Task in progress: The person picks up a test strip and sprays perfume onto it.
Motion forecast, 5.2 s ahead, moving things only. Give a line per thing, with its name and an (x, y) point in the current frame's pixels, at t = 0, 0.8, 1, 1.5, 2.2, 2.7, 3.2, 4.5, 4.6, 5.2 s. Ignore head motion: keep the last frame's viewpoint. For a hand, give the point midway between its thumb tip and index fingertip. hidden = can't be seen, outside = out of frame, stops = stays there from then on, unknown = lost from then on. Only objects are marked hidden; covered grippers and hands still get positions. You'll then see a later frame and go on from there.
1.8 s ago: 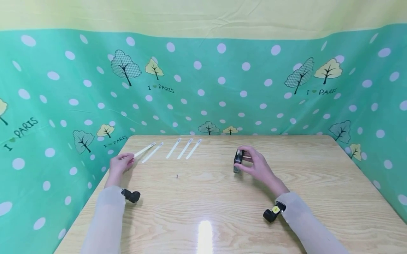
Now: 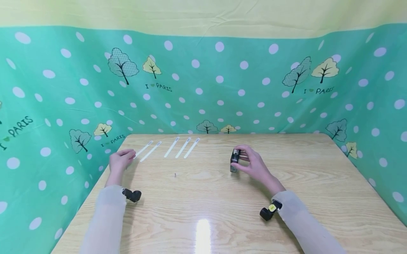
left hand: (129, 151) (146, 148) (149, 148) (157, 147) (167, 150) (175, 151) (179, 153) (181, 156) stops

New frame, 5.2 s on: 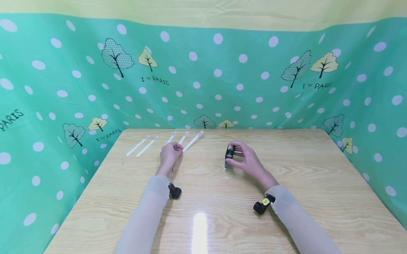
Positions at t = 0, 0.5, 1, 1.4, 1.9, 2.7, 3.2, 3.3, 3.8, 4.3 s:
white paper test strip: (193, 141) (195, 143) (197, 141) (201, 140) (204, 138) (212, 142) (215, 143) stops
dark glass perfume bottle: (229, 156) (230, 156) (232, 155) (231, 153) (230, 151) stops
left hand: (179, 151) (180, 152) (183, 151) (187, 151) (191, 150) (197, 154) (200, 155) stops
right hand: (226, 153) (228, 152) (230, 151) (228, 149) (228, 146) (225, 142) stops

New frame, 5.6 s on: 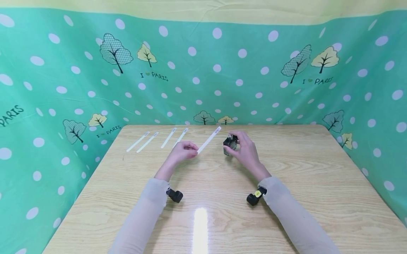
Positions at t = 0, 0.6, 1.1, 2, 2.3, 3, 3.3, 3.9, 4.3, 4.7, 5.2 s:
white paper test strip: (209, 140) (201, 139) (197, 138) (173, 135) (165, 137) (156, 141) (158, 141) (157, 142) (162, 136) stops
left hand: (195, 152) (188, 151) (183, 151) (163, 149) (154, 150) (146, 151) (145, 151) (143, 150) (146, 147) (152, 144) (157, 144)

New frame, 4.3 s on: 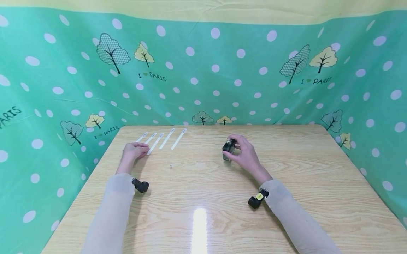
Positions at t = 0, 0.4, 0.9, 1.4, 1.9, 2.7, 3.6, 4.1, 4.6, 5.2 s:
white paper test strip: (167, 138) (167, 138) (167, 138) (167, 138) (167, 138) (171, 139) (172, 134) (178, 132) (185, 133) (190, 134)
left hand: (144, 148) (150, 145) (155, 145) (157, 146) (158, 147) (158, 147) (162, 141) (166, 141) (172, 142) (177, 143)

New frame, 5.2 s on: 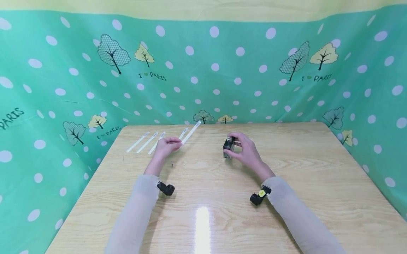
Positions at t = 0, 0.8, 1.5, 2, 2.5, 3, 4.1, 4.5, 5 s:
white paper test strip: (191, 133) (200, 135) (207, 137) (211, 139) (214, 139) (214, 140) (204, 137) (194, 136) (182, 133)
left hand: (178, 143) (186, 146) (192, 148) (195, 150) (197, 151) (198, 151) (189, 148) (180, 147) (169, 144)

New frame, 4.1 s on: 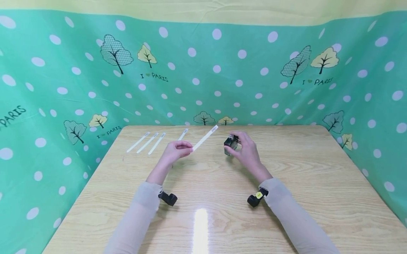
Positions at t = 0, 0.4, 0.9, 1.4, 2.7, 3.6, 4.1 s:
white paper test strip: (205, 138) (195, 137) (183, 134) (172, 134) (165, 145) (168, 140) (168, 140)
left hand: (190, 149) (181, 148) (170, 145) (160, 146) (152, 151) (160, 147) (164, 146)

